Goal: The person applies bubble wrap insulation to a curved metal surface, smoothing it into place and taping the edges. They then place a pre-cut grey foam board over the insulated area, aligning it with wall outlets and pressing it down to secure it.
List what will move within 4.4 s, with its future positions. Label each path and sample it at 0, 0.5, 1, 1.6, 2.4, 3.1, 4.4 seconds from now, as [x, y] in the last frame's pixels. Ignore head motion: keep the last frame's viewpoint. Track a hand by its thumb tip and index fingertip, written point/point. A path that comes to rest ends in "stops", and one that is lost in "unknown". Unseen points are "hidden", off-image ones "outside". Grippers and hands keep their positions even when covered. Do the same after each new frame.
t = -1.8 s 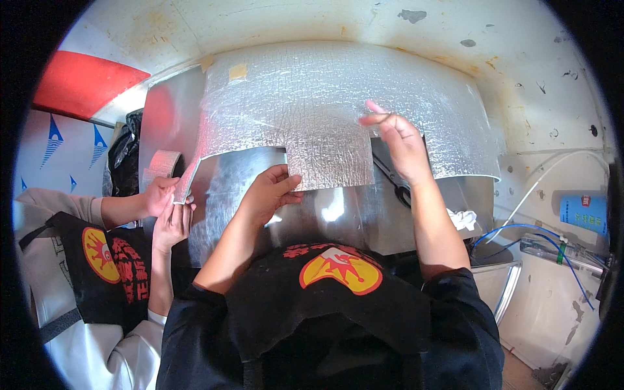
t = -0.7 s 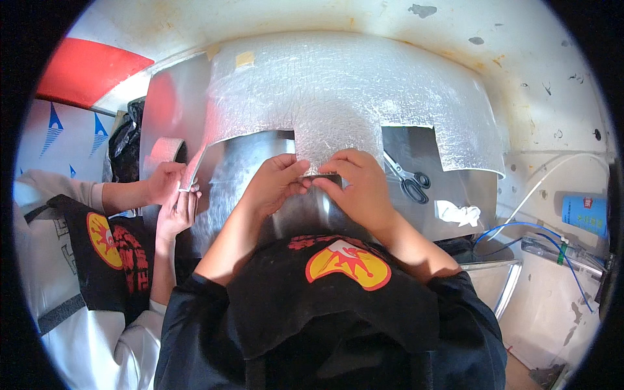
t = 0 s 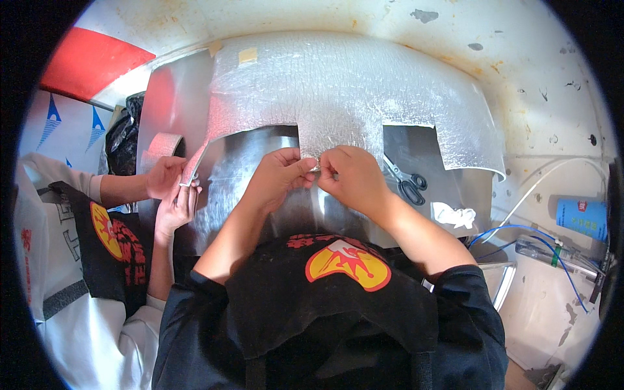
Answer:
left hand: [311, 160]/[313, 161] [310, 161]/[312, 162] [311, 160]/[311, 162] [309, 159]/[310, 162] [313, 158]/[314, 165] [311, 157]/[310, 164] [299, 156]/[307, 165]
right hand: [323, 172]/[329, 169] [334, 167]/[337, 165] [322, 169]/[322, 168] [322, 168]/[324, 168] [312, 169]/[317, 172] [321, 169]/[328, 169] [314, 167]/[317, 166]

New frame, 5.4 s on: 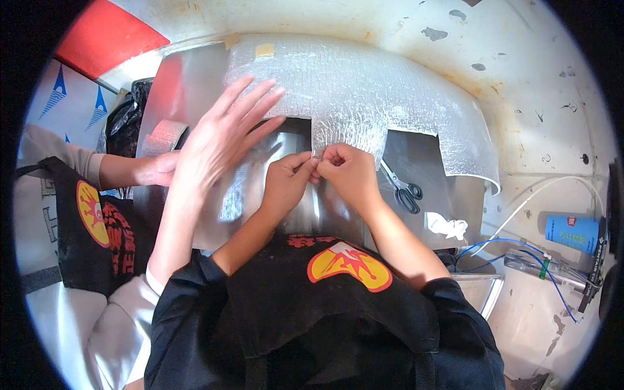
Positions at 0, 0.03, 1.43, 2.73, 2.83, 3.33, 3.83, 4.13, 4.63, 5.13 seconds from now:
left hand: [315, 160]/[319, 161] [315, 160]/[319, 161] [308, 147]/[315, 151] [309, 147]/[307, 130] [309, 147]/[308, 132] [308, 150]/[308, 136] [308, 153]/[289, 125] [308, 151]/[288, 125] [306, 151]/[311, 156] [302, 157]/[308, 160]
right hand: [319, 164]/[327, 167] [320, 164]/[327, 167] [327, 152]/[326, 144] [326, 155]/[322, 144] [327, 153]/[328, 140] [324, 152]/[323, 130] [326, 162]/[302, 151] [321, 158]/[315, 145] [331, 149]/[324, 139] [340, 135]/[339, 134]

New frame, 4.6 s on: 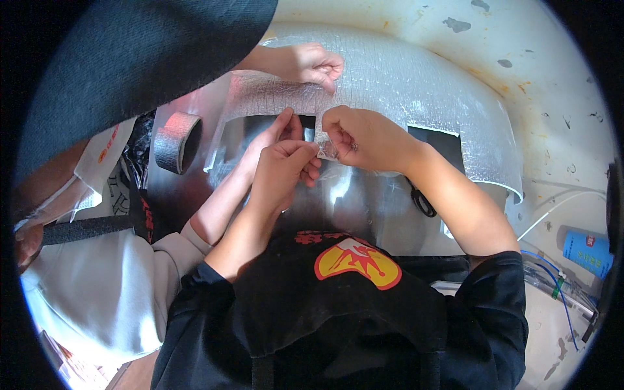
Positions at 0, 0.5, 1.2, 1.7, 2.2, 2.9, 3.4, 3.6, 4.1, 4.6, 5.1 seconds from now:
notched silver foil insulation sheet: [364, 90] [362, 91] [364, 90] [370, 90] [370, 92] [370, 93] [371, 96] [381, 91] [381, 86] [376, 92] [375, 95]
piece of clear plastic film: [327, 146] [334, 137] [337, 139] [385, 131] [442, 148] [481, 120] [529, 197] [448, 198] [372, 210] stops
left hand: [314, 146]/[320, 151] [310, 151]/[317, 155] [310, 152]/[323, 158] [323, 153]/[324, 170] [311, 152]/[314, 163] [303, 155]/[304, 163] [295, 158]/[310, 168] [290, 160]/[320, 173] [303, 153]/[307, 158] [279, 170]/[307, 164] [356, 150]/[369, 156]
right hand: [339, 145]/[331, 134] [350, 130]/[349, 129] [335, 148]/[348, 146] [389, 126]/[396, 118] [474, 131]/[485, 128] [519, 117]/[522, 112] [549, 213]/[546, 218] [493, 208]/[486, 207] [412, 176]/[411, 167] [388, 125]/[382, 129] [399, 136]/[394, 145]

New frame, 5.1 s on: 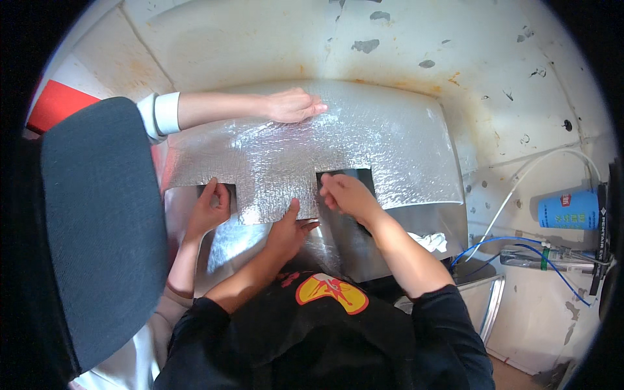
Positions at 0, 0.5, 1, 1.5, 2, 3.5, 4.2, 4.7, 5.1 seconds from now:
notched silver foil insulation sheet: [297, 143] [298, 145] [296, 145] [297, 144] [296, 143] [291, 142] [267, 133] [274, 136] [281, 136]
left hand: [292, 198]/[307, 200] [302, 215]/[309, 212] [290, 168]/[301, 164] [297, 163]/[307, 159] [297, 162]/[305, 159] [301, 161]/[312, 160] [313, 156]/[323, 155] [285, 156]/[287, 143] [327, 189]/[321, 165]
right hand: [325, 176]/[324, 186] [333, 166]/[324, 155] [327, 169]/[322, 161] [321, 166]/[315, 148] [326, 162]/[322, 150] [326, 162]/[310, 141] [329, 154]/[308, 137] [321, 135]/[307, 118] [322, 147]/[304, 126]

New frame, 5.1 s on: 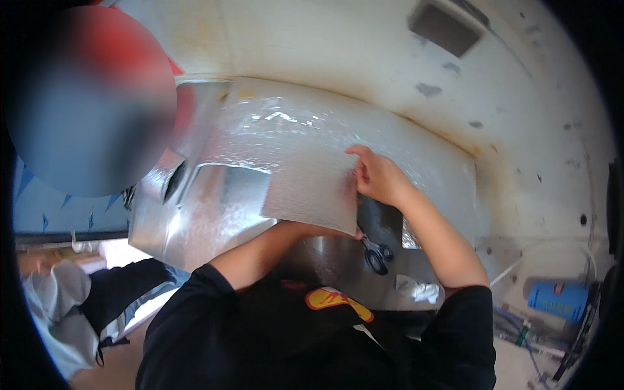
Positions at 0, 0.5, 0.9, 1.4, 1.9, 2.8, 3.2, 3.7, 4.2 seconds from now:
notched silver foil insulation sheet: [327, 151] [334, 154] [339, 154] stops
left hand: [353, 217]/[354, 192] [355, 235]/[352, 196] [366, 245]/[352, 210] [360, 238]/[351, 214] [366, 233]/[356, 213] [368, 236]/[355, 199] [362, 232]/[353, 195] [356, 222]/[353, 177] [355, 227]/[351, 183]
right hand: [362, 177]/[352, 151] [368, 183]/[362, 172] [367, 179]/[365, 173] [367, 177]/[372, 160] [369, 177]/[371, 164] [372, 173]/[367, 154] [371, 174]/[375, 161] [391, 174]/[383, 165] [374, 180]/[369, 175]

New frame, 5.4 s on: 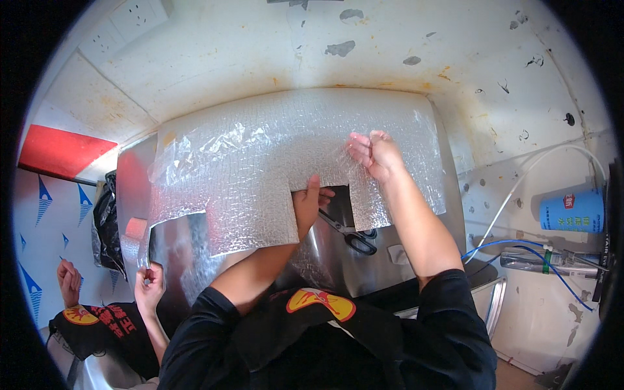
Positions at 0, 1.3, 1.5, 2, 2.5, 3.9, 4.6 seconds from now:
notched silver foil insulation sheet: [288, 161] [298, 162] [302, 164] [306, 164] [303, 166] [289, 155] [296, 158]
left hand: [314, 174]/[327, 184] [358, 211]/[353, 198] [356, 208]/[348, 193] [350, 219]/[351, 209] [353, 220]/[353, 211] [360, 219]/[357, 203] [363, 217]/[360, 201]
right hand: [372, 133]/[369, 132] [384, 163]/[393, 149] [370, 229]/[376, 220] [366, 230]/[372, 225] [365, 227]/[369, 230] [367, 222]/[372, 223] [372, 221]/[378, 220]

